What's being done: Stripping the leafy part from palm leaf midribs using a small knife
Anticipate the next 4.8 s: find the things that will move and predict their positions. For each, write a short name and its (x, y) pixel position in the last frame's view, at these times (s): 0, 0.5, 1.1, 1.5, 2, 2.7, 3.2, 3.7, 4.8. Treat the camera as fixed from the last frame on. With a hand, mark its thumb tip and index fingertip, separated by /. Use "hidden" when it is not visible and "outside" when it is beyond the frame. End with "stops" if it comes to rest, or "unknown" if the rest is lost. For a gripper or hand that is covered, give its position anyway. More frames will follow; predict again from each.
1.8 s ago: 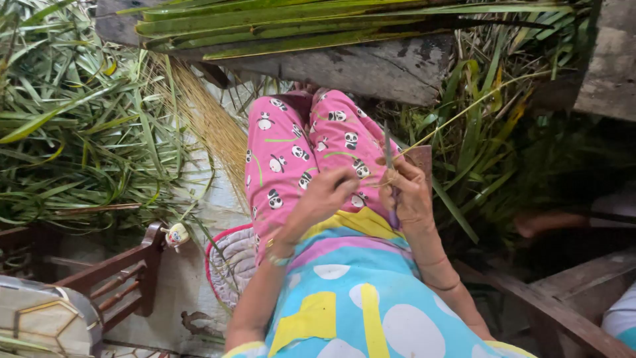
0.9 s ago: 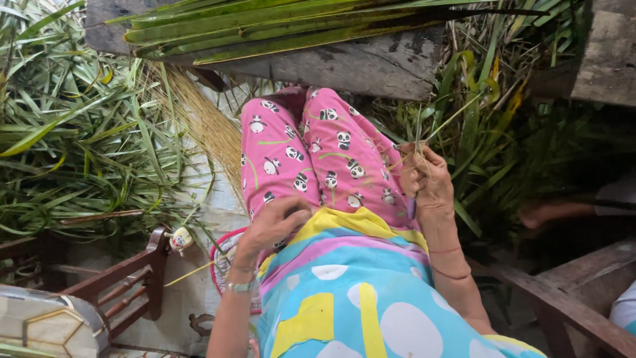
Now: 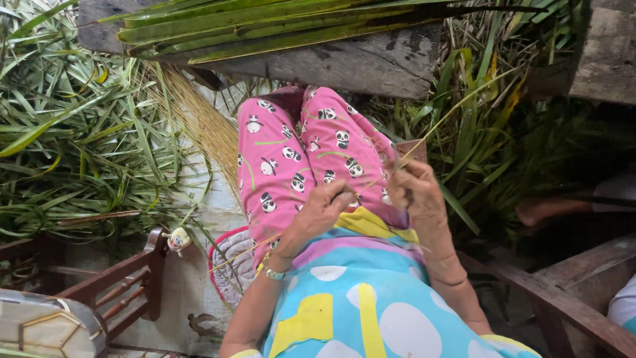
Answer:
small knife with purple handle: (397, 171) (401, 165) (429, 161) (420, 159) (413, 161) (467, 141) (431, 172) (474, 131) (372, 148)
thin stripped palm midrib: (390, 171) (376, 181) (363, 186) (370, 184) (374, 180) (343, 170) (388, 171) (417, 142) (325, 148)
left hand: (352, 193)/(358, 199) (332, 207)/(337, 215) (310, 212)/(318, 218) (347, 199)/(353, 204) (333, 207)/(334, 214) (277, 206)/(286, 209) (344, 168)/(346, 166) (302, 184)/(308, 180) (275, 158)/(270, 156)
right hand: (392, 172)/(389, 169) (398, 169)/(395, 165) (429, 156)/(424, 149) (415, 159)/(411, 149) (412, 164)/(408, 154) (475, 124)/(467, 115) (424, 173)/(422, 159) (468, 120)/(466, 114) (367, 141)/(361, 131)

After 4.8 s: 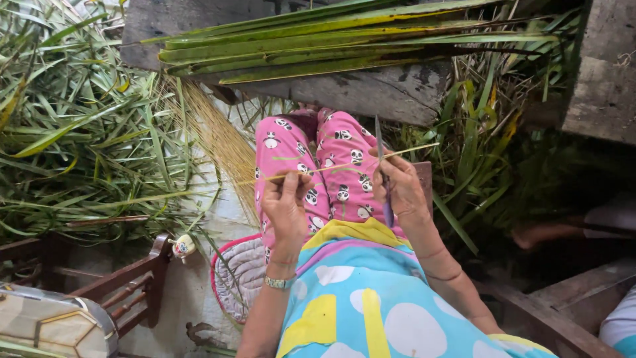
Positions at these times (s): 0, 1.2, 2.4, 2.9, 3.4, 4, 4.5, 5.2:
small knife with purple handle: (383, 169) (387, 175) (438, 163) (381, 178) (383, 174) (377, 178) (386, 172) (381, 176)
thin stripped palm midrib: (340, 167) (364, 177) (343, 187) (360, 185) (342, 206) (358, 190) (330, 222) (337, 217)
left hand: (295, 174)/(290, 172) (362, 185)/(366, 189) (350, 185)/(355, 189) (370, 182)/(371, 187) (350, 202)/(352, 203) (363, 187)/(364, 192) (338, 216)/(342, 220) (347, 203)/(352, 210)
right hand: (379, 162)/(373, 153) (385, 175)/(384, 166) (435, 173)/(432, 165) (380, 179)/(374, 170) (382, 175)/(381, 171) (376, 182)/(370, 173) (385, 175)/(382, 169) (381, 180)/(379, 173)

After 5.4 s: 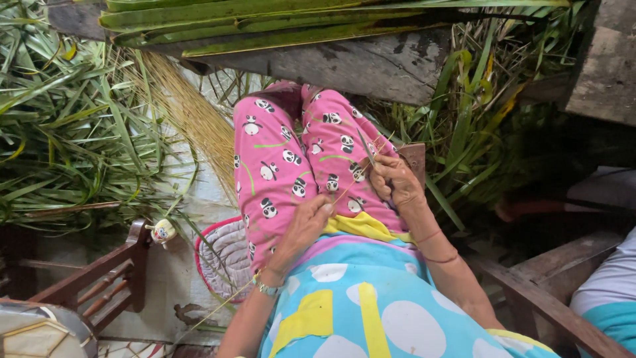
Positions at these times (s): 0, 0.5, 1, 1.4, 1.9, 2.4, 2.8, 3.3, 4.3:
small knife with purple handle: (374, 162) (375, 160) (363, 172) (370, 160) (376, 159) (362, 168) (361, 169) (360, 172) (370, 165)
thin stripped palm midrib: (323, 214) (301, 230) (344, 181) (338, 192) (316, 224) (343, 179) (344, 182) (337, 198) (329, 204)
left hand: (330, 205)/(337, 213) (311, 226)/(317, 233) (347, 180)/(352, 187) (343, 190)/(346, 198) (318, 221)/(325, 226) (348, 179)/(349, 180) (350, 181)/(351, 187) (347, 191)/(350, 197) (361, 175)/(362, 179)
right hand: (375, 166)/(372, 158) (383, 160)/(380, 154) (362, 177)/(355, 162) (371, 165)/(367, 156) (376, 163)/(374, 156) (363, 174)/(357, 160) (362, 175)/(356, 165) (362, 177)/(358, 170) (370, 170)/(368, 166)

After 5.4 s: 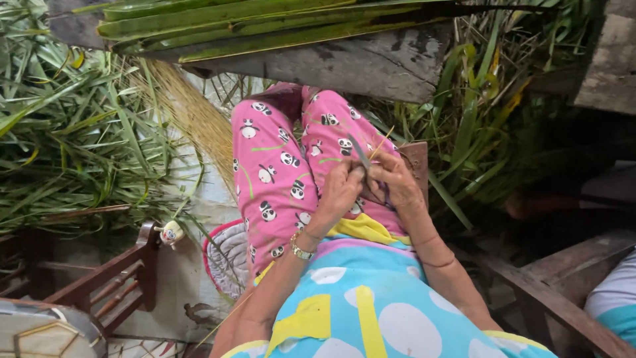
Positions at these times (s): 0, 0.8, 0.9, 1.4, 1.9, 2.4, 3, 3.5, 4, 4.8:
small knife with purple handle: (368, 166) (369, 164) (362, 168) (377, 161) (389, 158) (387, 147) (393, 148) (373, 166) (366, 166) (411, 138)
thin stripped palm midrib: (333, 196) (295, 244) (296, 246) (293, 247) (304, 225) (415, 237) (432, 202) (405, 121) (418, 113) (399, 134)
left hand: (361, 170)/(365, 174) (347, 179)/(349, 179) (352, 175)/(356, 173) (352, 187)/(354, 189) (356, 197)/(358, 200) (413, 244)/(433, 229) (416, 232)/(429, 221) (368, 161)/(368, 159) (356, 170)/(358, 170) (331, 193)/(332, 194)
right hand: (368, 171)/(362, 155) (368, 170)/(362, 158) (363, 176)/(357, 160) (375, 163)/(370, 159) (389, 147)/(383, 146) (385, 150)/(381, 151) (389, 149)/(387, 149) (368, 168)/(365, 148) (362, 171)/(357, 156) (411, 127)/(408, 121)

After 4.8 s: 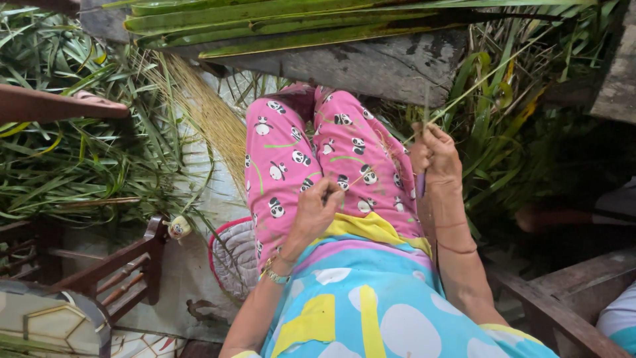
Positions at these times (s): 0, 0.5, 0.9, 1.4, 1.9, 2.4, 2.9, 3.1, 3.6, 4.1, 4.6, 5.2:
small knife with purple handle: (423, 141) (385, 164) (420, 142) (372, 170) (400, 147) (418, 142) (385, 152) (383, 152) (380, 142) (382, 143) (382, 150) (386, 174)
thin stripped palm midrib: (412, 136) (426, 117) (418, 131) (421, 126) (408, 134) (209, 173) (202, 150) hidden hidden hidden hidden hidden
green palm leaf with brown tip: (342, 35) (342, 35) (342, 35) (342, 35) (342, 35) (342, 35) (342, 35) (342, 35) (342, 35) (353, 34) (360, 50) (455, 91)
left hand: (341, 193)/(342, 193) (361, 178)/(362, 177) (337, 198)/(337, 199) (363, 171)/(366, 174) (342, 194)/(343, 197) (233, 196)/(237, 196) (235, 189)/(234, 188) (233, 186)/(232, 185) (236, 91)/(227, 72) (235, 64)/(237, 43) (269, 86)/(275, 81) (355, 148)/(360, 143)
right hand: (424, 130)/(421, 124) (382, 164)/(377, 160) (420, 132)/(410, 129) (372, 176)/(368, 164) (397, 148)/(395, 143) (414, 136)/(408, 124) (380, 153)/(375, 144) (379, 155)/(372, 147) (379, 153)/(373, 143) (380, 149)/(377, 159) (379, 157)/(374, 155) (384, 181)/(377, 183)

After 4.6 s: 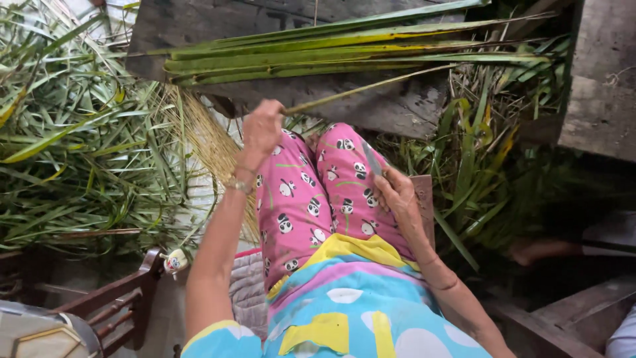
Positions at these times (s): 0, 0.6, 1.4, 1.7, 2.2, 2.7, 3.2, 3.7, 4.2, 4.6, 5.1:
small knife with purple handle: (379, 173) (384, 189) (372, 197) (365, 199) (364, 199) (364, 202) (364, 199) (397, 163) (533, 166) (576, 206) (459, 200)
green palm leaf with brown tip: (358, 91) (439, 120) (413, 128) (404, 122) (404, 118) (403, 122) (405, 121) (401, 150) (380, 132) (387, 127) (441, 155)
left hand: (279, 119)/(284, 115) (356, 166)/(360, 162) (345, 176)/(346, 175) (337, 174)/(338, 178) (337, 176)/(338, 174) (341, 176)/(338, 176) (343, 178)/(340, 177) (315, 206)/(323, 198) (236, 193)/(233, 196) (248, 171)/(252, 176) (412, 184)/(419, 186)
right hand: (376, 179)/(372, 177) (382, 196)/(376, 198) (377, 205)/(372, 205) (365, 204)/(364, 208) (362, 205)/(363, 208) (364, 209)/(362, 209) (363, 202)/(362, 202) (397, 170)/(394, 171) (528, 150)/(532, 157) (579, 195)/(579, 198) (450, 196)/(445, 185)

